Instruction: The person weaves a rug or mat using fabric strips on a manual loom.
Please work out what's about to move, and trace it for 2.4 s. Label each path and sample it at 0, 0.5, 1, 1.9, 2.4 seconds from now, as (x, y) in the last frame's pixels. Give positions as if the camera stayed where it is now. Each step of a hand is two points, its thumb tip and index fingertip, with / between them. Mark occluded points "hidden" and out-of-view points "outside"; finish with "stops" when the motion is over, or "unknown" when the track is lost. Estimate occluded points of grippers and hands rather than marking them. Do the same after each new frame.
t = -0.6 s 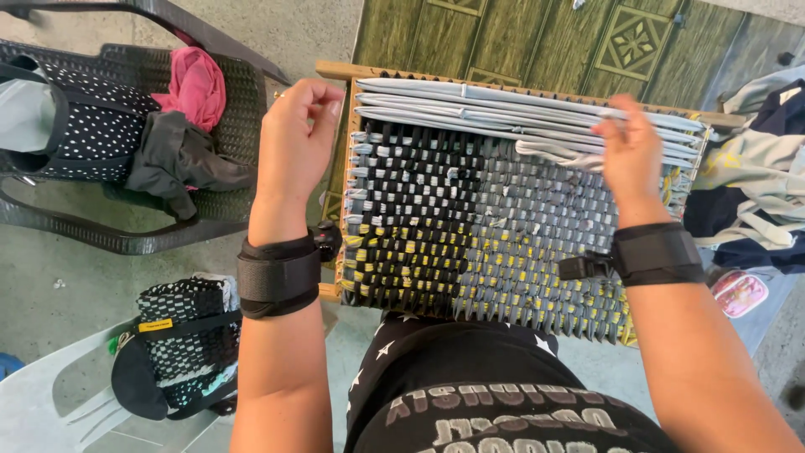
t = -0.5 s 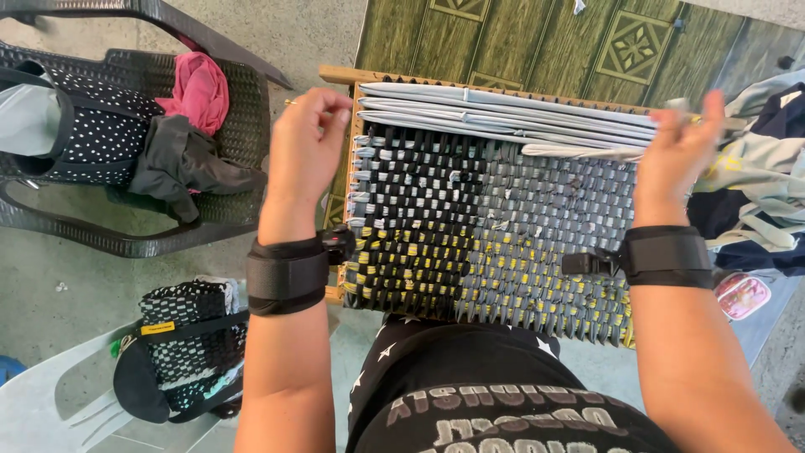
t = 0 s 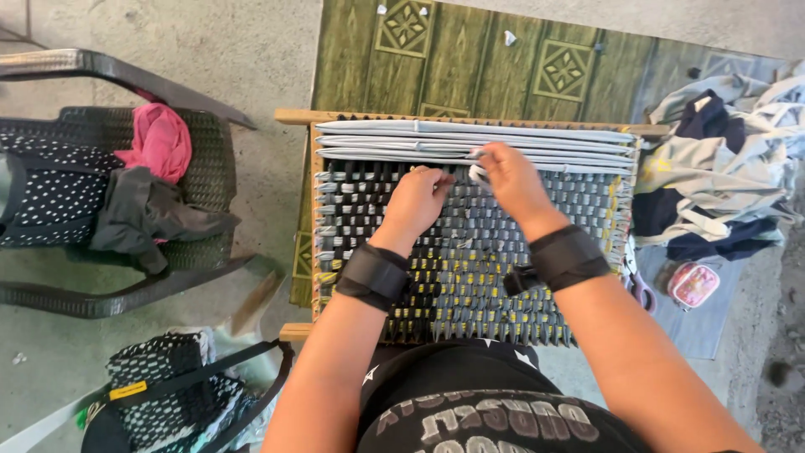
light grey fabric strip: (478, 170) (480, 176) (461, 160) (474, 192) (393, 189)
left hand: (446, 187)/(450, 182) (463, 171)/(452, 161) (455, 171)/(452, 165) (456, 170)/(449, 162) (323, 163)/(325, 168)
right hand: (482, 156)/(479, 153) (487, 169)/(486, 165) (463, 158)/(466, 152) (467, 171)/(457, 165) (487, 167)/(474, 161)

